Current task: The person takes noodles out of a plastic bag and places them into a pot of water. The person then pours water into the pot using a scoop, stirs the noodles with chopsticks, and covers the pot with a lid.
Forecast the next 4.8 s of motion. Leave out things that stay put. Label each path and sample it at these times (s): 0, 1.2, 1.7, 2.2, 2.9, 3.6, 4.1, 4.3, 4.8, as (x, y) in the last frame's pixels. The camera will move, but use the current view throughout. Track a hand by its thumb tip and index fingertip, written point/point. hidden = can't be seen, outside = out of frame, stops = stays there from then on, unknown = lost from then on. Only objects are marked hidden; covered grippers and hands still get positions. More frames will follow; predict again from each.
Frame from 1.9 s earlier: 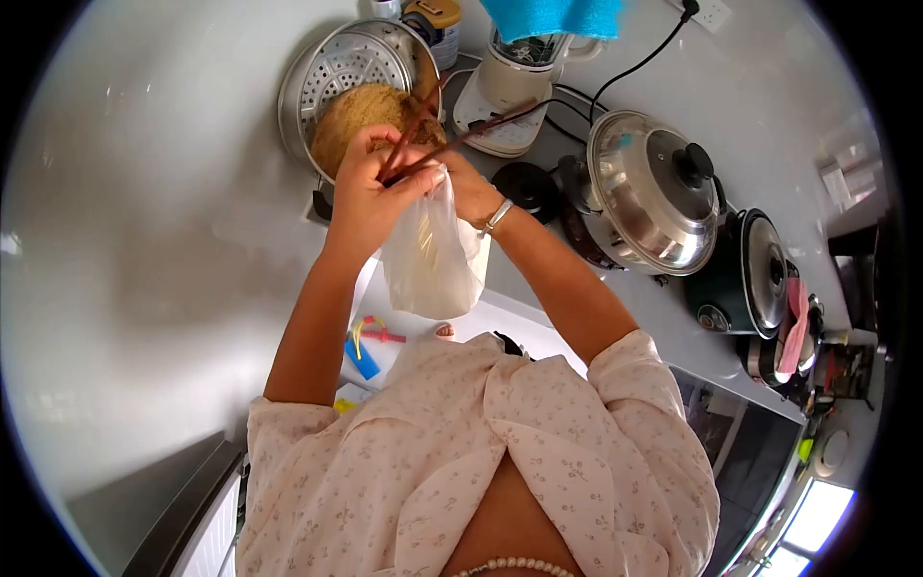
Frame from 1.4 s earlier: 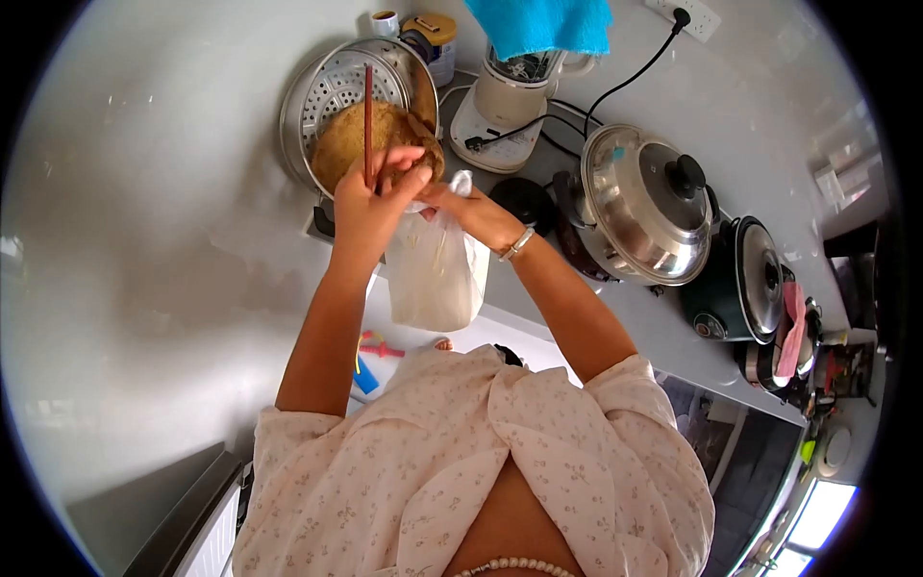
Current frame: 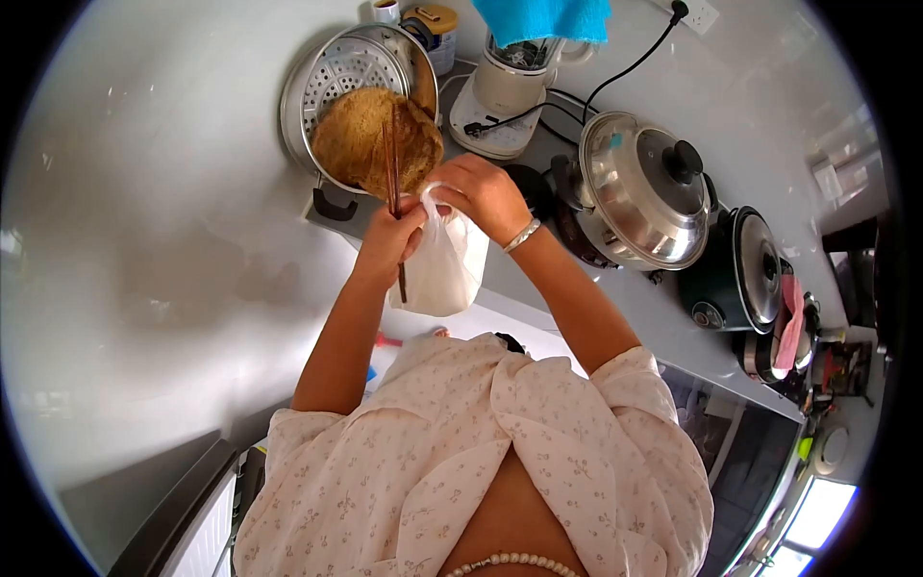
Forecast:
white plastic bag of noodles: (440, 263) (439, 243) (463, 235) stops
pair of brown wooden chopsticks: (395, 199) (349, 264) (386, 226) (424, 229) (548, 219) (688, 276) (739, 272) (741, 236) (686, 205)
domed steel pot lid with black knob: (649, 188) (649, 188) (649, 188) (661, 179) (771, 265) (763, 268) stops
left hand: (427, 211)/(437, 203) (361, 281)/(359, 277) (408, 218)/(425, 237) (442, 219)/(456, 247) (555, 209)/(577, 237) (686, 232)/(706, 250) (744, 250)/(754, 253) (720, 280)/(716, 279) (620, 297)/(621, 299)
right hand: (441, 192)/(437, 179) (483, 165)/(479, 163) (635, 149)/(645, 132) (691, 149)/(698, 136) (803, 244)/(808, 239) (796, 253)/(809, 243) (750, 313)/(748, 296) (754, 246)/(745, 235) (695, 197)/(688, 199)

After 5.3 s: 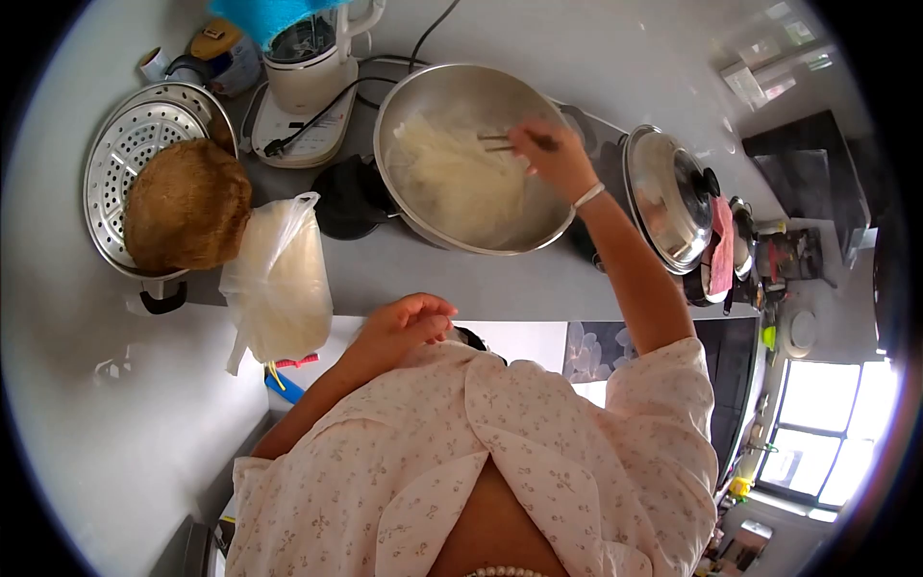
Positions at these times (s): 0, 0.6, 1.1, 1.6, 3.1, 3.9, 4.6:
pair of brown wooden chopsticks: (516, 141) (487, 137) (529, 157) (467, 187) (519, 137) (527, 163) (551, 134)
left hand: (441, 320)/(450, 314) (454, 342)/(462, 330) (463, 343)/(467, 331) (465, 340)/(469, 329) (456, 336)/(463, 324) (465, 340)/(469, 330) (467, 340)/(470, 331)
right hand: (519, 133)/(517, 138) (485, 129)/(475, 132) (531, 144)/(525, 148) (477, 192)/(474, 190) (516, 132)/(516, 135) (531, 158)/(529, 161) (554, 131)/(549, 127)

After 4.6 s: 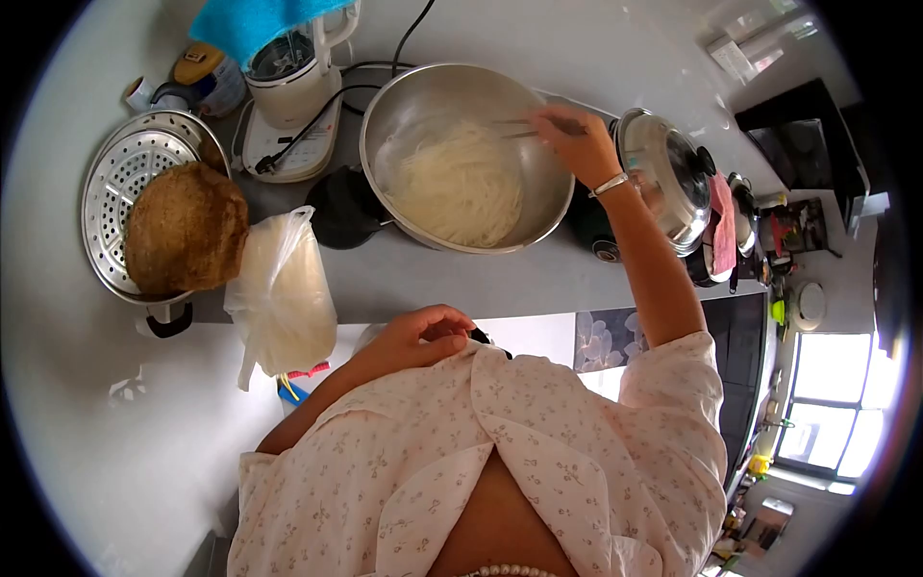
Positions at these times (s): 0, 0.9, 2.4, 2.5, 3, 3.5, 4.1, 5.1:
pair of brown wooden chopsticks: (537, 127) (513, 184) (519, 116) (528, 119) (487, 198) (469, 133) (498, 203) (516, 200)
right hand: (539, 123)/(534, 120) (508, 171)/(508, 184) (513, 117)/(518, 111) (521, 117)/(522, 115) (493, 191)/(488, 196) (463, 125)/(462, 125) (500, 191)/(500, 199) (521, 182)/(523, 190)

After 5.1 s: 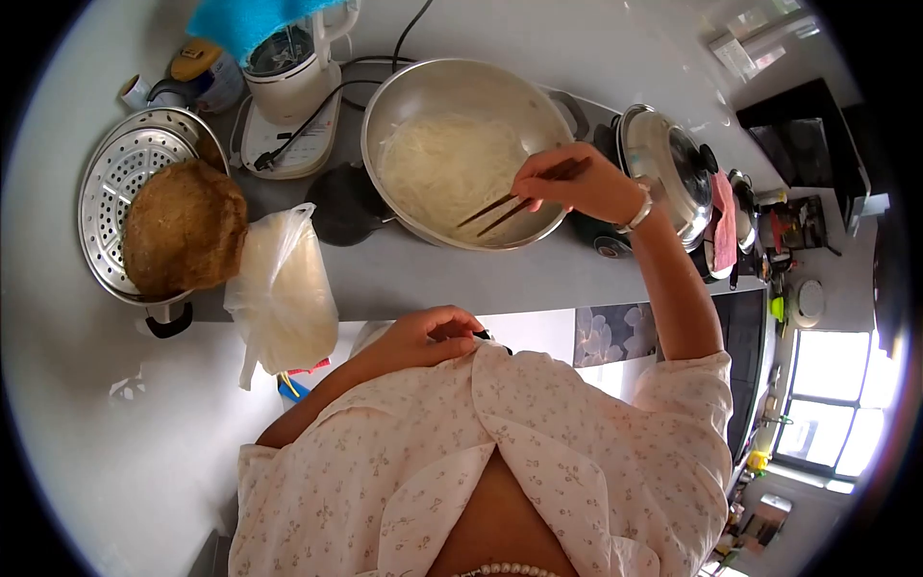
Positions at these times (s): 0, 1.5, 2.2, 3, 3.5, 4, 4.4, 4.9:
pair of brown wooden chopsticks: (521, 198) (477, 147) (514, 120) (556, 161) (495, 152) (509, 181) (516, 184) (480, 144)
right hand: (526, 179)/(528, 187) (483, 131)/(482, 144) (514, 111)/(517, 111) (554, 149)/(557, 156) (498, 136)/(491, 148) (515, 166)/(513, 176) (519, 171)/(514, 175) (483, 146)/(482, 143)

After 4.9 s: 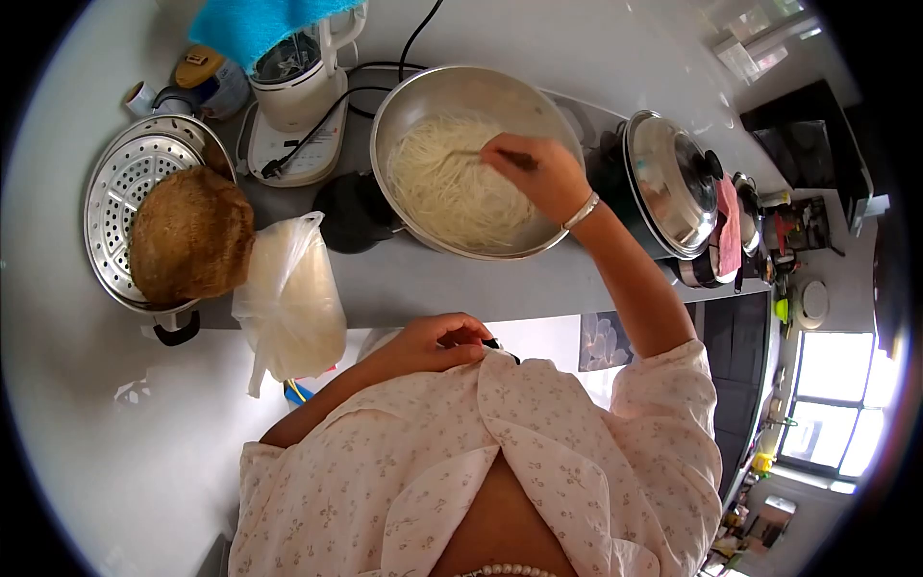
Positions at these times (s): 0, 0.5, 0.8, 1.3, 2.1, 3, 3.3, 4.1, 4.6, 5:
pair of brown wooden chopsticks: (489, 154) (467, 174) (482, 162) (473, 177) (544, 128) (724, 261) (743, 383) (732, 395) (731, 411) (751, 415)
left hand: (481, 354)/(490, 340) (479, 355)/(487, 340) (480, 355)/(488, 342) (480, 359)/(486, 346) (481, 364)/(488, 348) (564, 377)/(566, 372) (646, 399)/(644, 399) (740, 365)/(737, 368) (756, 357)/(754, 360) (770, 360)/(771, 363)
right hand: (493, 156)/(491, 154) (470, 164)/(467, 170) (483, 152)/(478, 159) (472, 164)/(469, 175) (545, 114)/(539, 120) (761, 267)/(741, 273) (759, 396)/(746, 394) (732, 379)/(732, 384) (733, 394)/(729, 401) (753, 400)/(750, 406)

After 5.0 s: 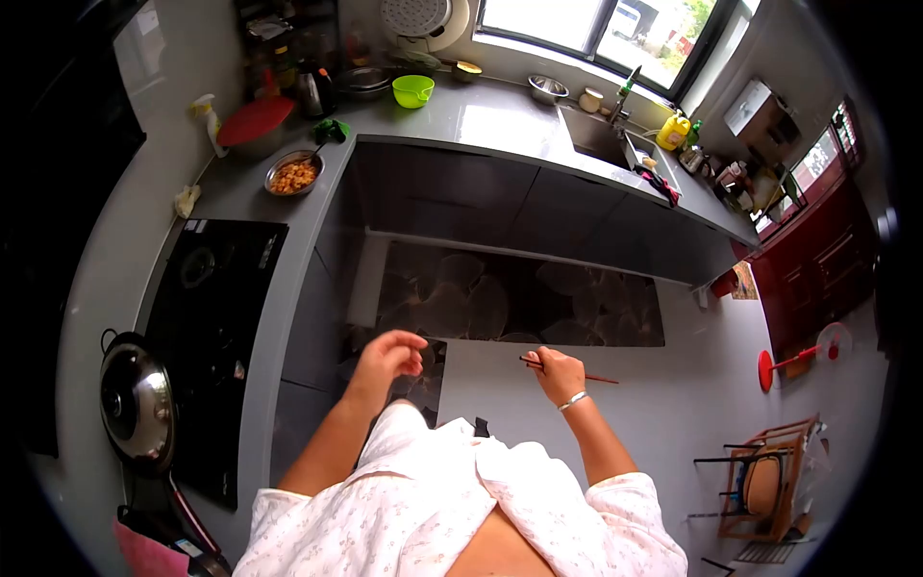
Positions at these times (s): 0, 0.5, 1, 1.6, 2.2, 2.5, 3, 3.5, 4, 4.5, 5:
pair of brown wooden chopsticks: (567, 371) (601, 289) (601, 225) (587, 214) (500, 409) (412, 543) outside hidden hidden hidden hidden
green plastic water scoop: (412, 91) (412, 91) (413, 91) (413, 135) (344, 450) outside outside hidden hidden hidden hidden
left hand: (408, 351)/(421, 345) (413, 122)/(417, 128) (423, 95)/(422, 99) (437, 162)/(436, 168) (433, 476)/(425, 465) outside outside unknown
right hand: (530, 355)/(543, 363) (577, 273)/(584, 281) (579, 216)/(585, 220) (562, 209)/(571, 213) (462, 322)/(473, 318) (397, 550)/(400, 536) outside unknown

